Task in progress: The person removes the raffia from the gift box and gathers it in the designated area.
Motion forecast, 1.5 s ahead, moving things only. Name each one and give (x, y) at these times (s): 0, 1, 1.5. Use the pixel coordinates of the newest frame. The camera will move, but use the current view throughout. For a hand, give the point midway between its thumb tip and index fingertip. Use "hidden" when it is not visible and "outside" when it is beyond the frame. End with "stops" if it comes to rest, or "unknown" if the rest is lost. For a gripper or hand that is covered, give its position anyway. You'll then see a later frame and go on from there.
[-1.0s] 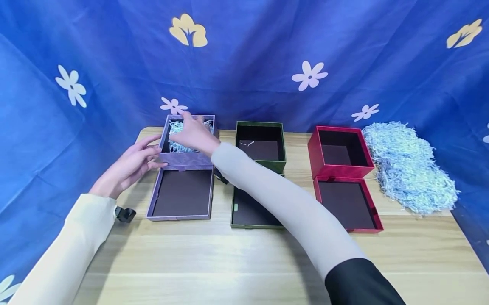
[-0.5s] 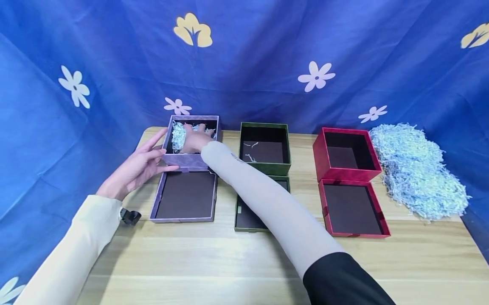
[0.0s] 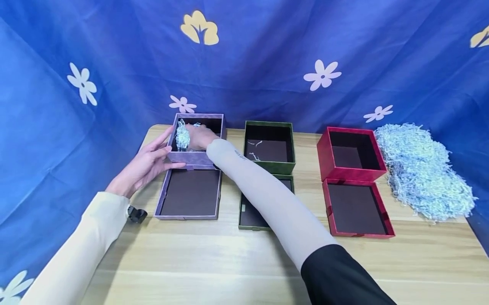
bunch of light blue raffia: (185, 137) (191, 129) (214, 123)
right hand: (168, 138) (173, 110) (198, 102)

